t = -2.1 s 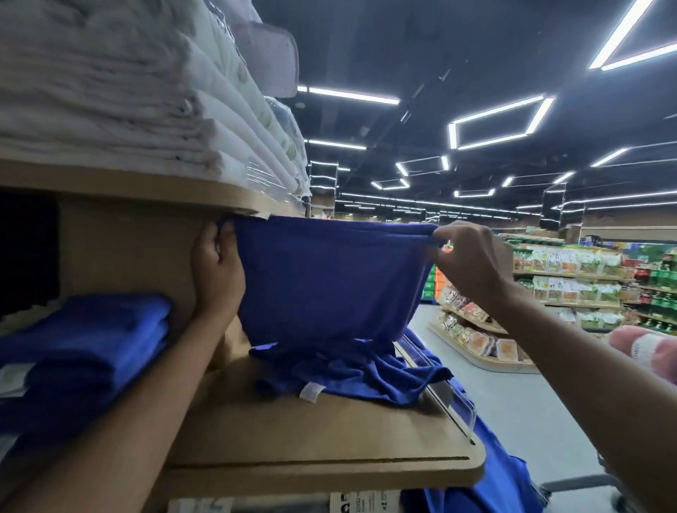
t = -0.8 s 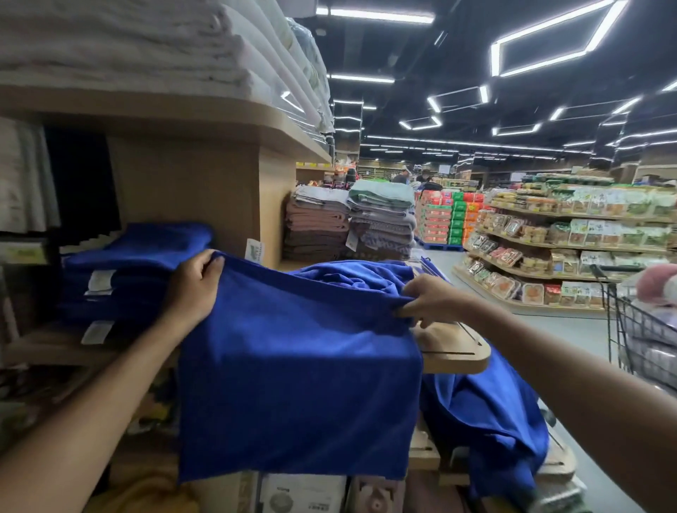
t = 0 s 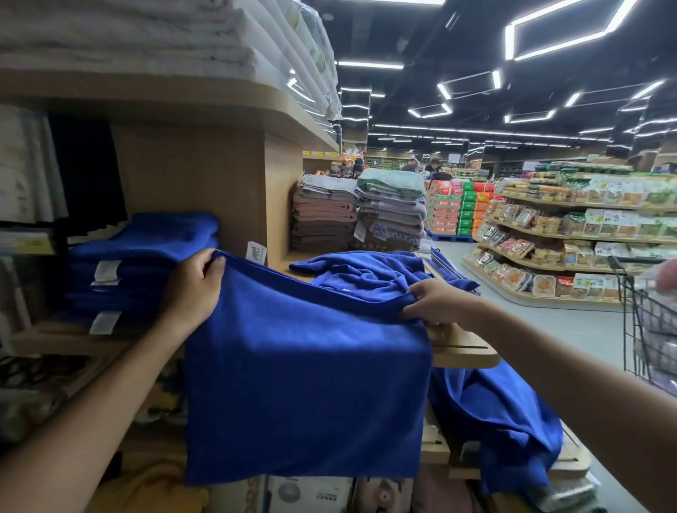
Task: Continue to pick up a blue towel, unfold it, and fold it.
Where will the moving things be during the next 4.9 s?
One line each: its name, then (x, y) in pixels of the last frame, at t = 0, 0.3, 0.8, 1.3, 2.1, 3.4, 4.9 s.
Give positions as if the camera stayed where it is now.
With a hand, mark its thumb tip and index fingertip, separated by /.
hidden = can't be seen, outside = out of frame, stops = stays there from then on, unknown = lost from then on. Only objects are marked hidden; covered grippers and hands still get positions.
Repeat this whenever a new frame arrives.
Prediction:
blue towel: (307, 379) (311, 360) (334, 323) (340, 323) (333, 303) (334, 332) (342, 298)
left hand: (219, 257)/(227, 269) (217, 246)/(220, 263) (262, 223)/(256, 229) (272, 266)/(263, 260) (254, 213)/(255, 215) (289, 319)/(283, 296) (331, 308)/(330, 301)
right hand: (399, 315)/(406, 314) (416, 281)/(425, 283) (408, 248)/(411, 249) (402, 264)/(403, 266) (411, 231)/(408, 239) (375, 324)/(390, 299) (340, 222)/(344, 232)

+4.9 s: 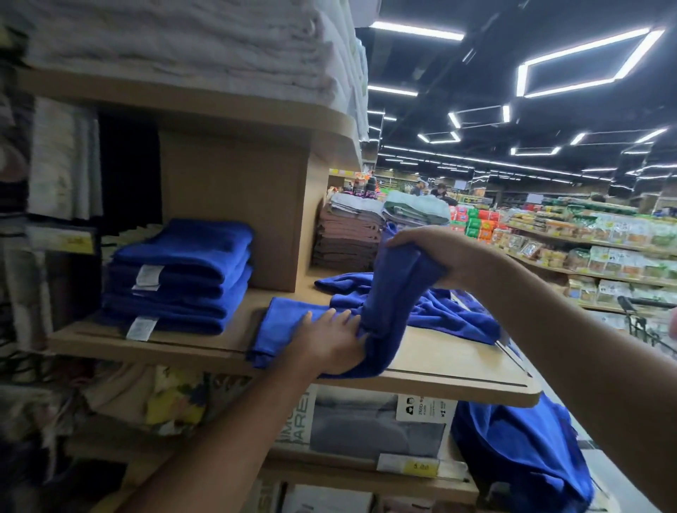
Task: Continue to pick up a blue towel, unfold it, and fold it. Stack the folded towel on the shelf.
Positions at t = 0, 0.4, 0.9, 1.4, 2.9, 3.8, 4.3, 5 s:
blue towel: (379, 323) (326, 333) (317, 342) (308, 345) (212, 197) (201, 269) (169, 248) (169, 248)
blue towel: (444, 311) (444, 311) (444, 311) (444, 311) (444, 311) (444, 311) (444, 311) (426, 285)
left hand: (366, 331)/(361, 323) (275, 278)/(280, 288) (298, 285)/(307, 269) (296, 312)/(296, 296) (181, 174)/(174, 185) (211, 241)/(218, 242) (265, 228)/(280, 226) (352, 295)/(348, 283)
right hand: (386, 247)/(389, 256) (296, 273)/(299, 273) (311, 304)/(321, 314) (307, 323)/(315, 307) (247, 190)/(249, 188) (214, 251)/(214, 245) (270, 237)/(270, 243) (367, 308)/(365, 298)

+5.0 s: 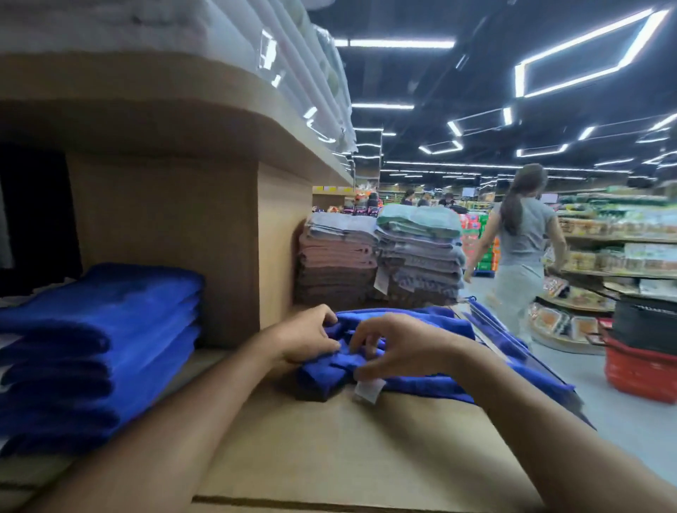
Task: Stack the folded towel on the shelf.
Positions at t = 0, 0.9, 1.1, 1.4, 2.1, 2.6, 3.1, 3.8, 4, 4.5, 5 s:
blue towel: (434, 354) (405, 353) (404, 356) (379, 373) (391, 382) (365, 405) (362, 414) (362, 418) (360, 411) (359, 421) (371, 428)
left hand: (338, 348)/(333, 329) (317, 321)/(315, 295) (306, 323)/(306, 333) (337, 295)/(351, 278) (302, 288)/(315, 258) (333, 337)/(317, 345) (315, 290)/(324, 297) (316, 301)/(326, 279) (341, 277)/(353, 282) (347, 333)/(321, 352) (373, 344)/(370, 340)
right hand: (354, 373)/(352, 356) (436, 279)/(442, 273) (422, 272)/(398, 305) (371, 323)/(377, 331) (374, 335)/(374, 340) (375, 353)/(377, 359) (368, 363)/(378, 368) (389, 318)/(367, 319) (372, 312)/(371, 312) (375, 347)/(385, 355) (379, 355)/(384, 353)

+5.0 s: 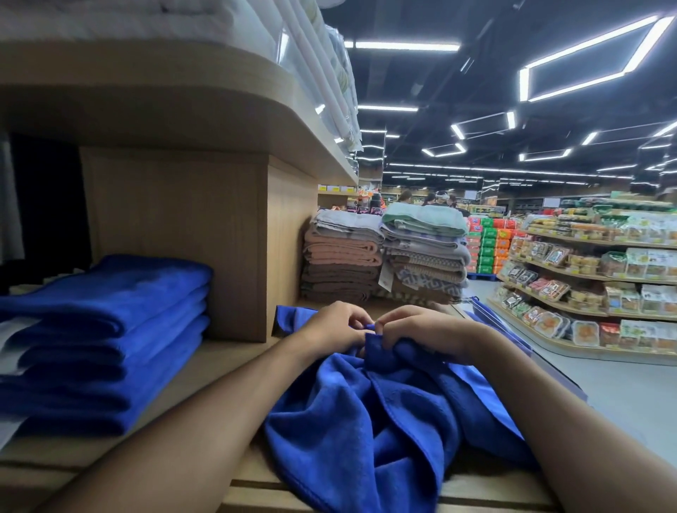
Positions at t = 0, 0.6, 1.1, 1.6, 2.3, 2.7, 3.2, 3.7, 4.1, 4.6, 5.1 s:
blue towel: (381, 413) (370, 394) (375, 386) (411, 315) (430, 280) (389, 259) (411, 438) (370, 443) (378, 447) (369, 460) (359, 494)
left hand: (379, 338)/(375, 334) (370, 299)/(376, 299) (375, 281)/(378, 288) (439, 114)/(448, 128) outside outside outside/(82, 16) (231, 253)/(229, 264) (280, 302)/(274, 302) outside outside
right hand: (385, 348)/(390, 346) (379, 295)/(384, 293) (388, 295)/(393, 295) (458, 196)/(436, 195) (586, 264)/(561, 271) (650, 234)/(627, 232) outside/(676, 133) (503, 311)/(505, 314) (463, 345)/(464, 346) (393, 421)/(397, 399) (392, 422)/(395, 388)

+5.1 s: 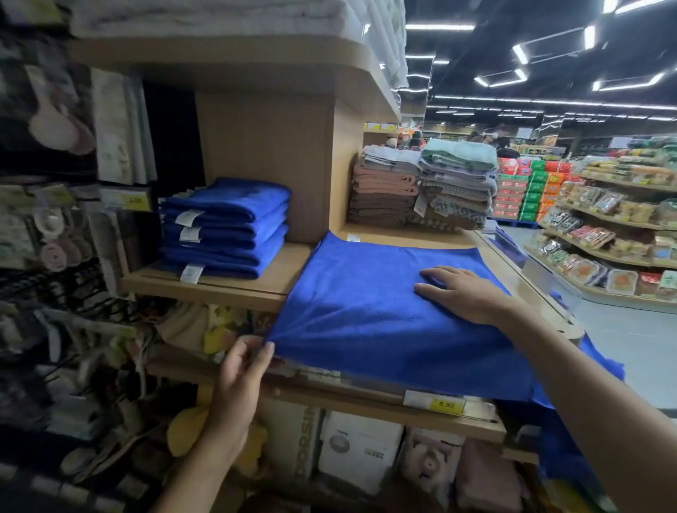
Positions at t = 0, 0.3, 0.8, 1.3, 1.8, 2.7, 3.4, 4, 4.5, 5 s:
blue towel: (394, 314) (397, 311) (398, 313) (398, 314) (400, 310) (400, 311) (411, 271) (417, 304) (408, 306) (417, 299)
left hand: (271, 341)/(271, 342) (271, 329)/(292, 334) (288, 353)/(297, 355) (273, 329)/(287, 339) (268, 292)/(273, 288) (331, 224)/(328, 231) (333, 174)/(334, 179) (309, 277)/(331, 275) (379, 280)/(369, 263) (373, 277)/(355, 257)
right hand: (416, 284)/(421, 272) (416, 284)/(420, 271) (416, 284)/(420, 271) (416, 284)/(419, 271) (419, 282)/(425, 270) (473, 255)/(482, 259) (507, 197)/(498, 205) (515, 297)/(520, 303) (411, 288)/(422, 289) (468, 290)/(482, 272)

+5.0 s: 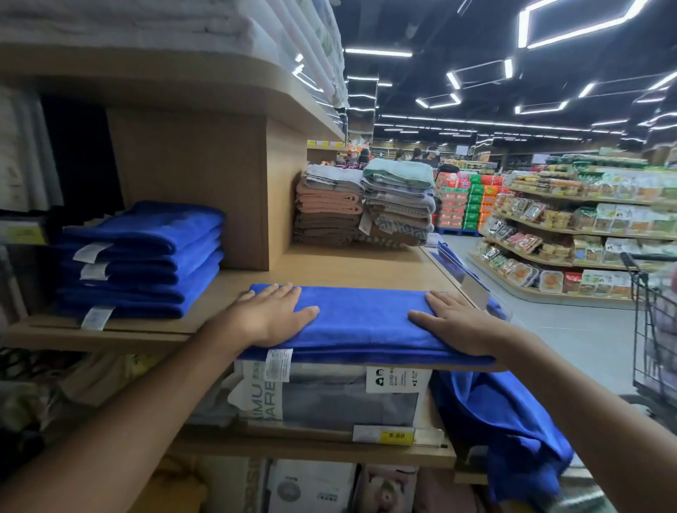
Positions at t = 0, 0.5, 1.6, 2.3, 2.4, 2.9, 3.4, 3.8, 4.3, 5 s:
blue towel: (363, 324) (368, 308) (369, 297) (319, 293) (312, 302) (298, 305) (302, 308) (305, 306) (298, 286) (167, 166)
left hand: (315, 306)/(297, 284) (378, 304)/(352, 281) (396, 332)/(344, 279) (334, 321)/(316, 302) (270, 290)/(267, 273) (239, 274)/(240, 261) (283, 284)/(280, 273) (283, 284)/(280, 271) (277, 273)/(242, 239) (134, 143)/(126, 158)
right hand: (411, 312)/(425, 291) (404, 300)/(420, 283) (419, 243)/(421, 255) (276, 229)/(286, 227) (272, 239)/(282, 236) (278, 252)/(282, 263) (293, 297)/(310, 284) (326, 280)/(354, 291) (318, 265)/(327, 235) (223, 158)/(223, 155)

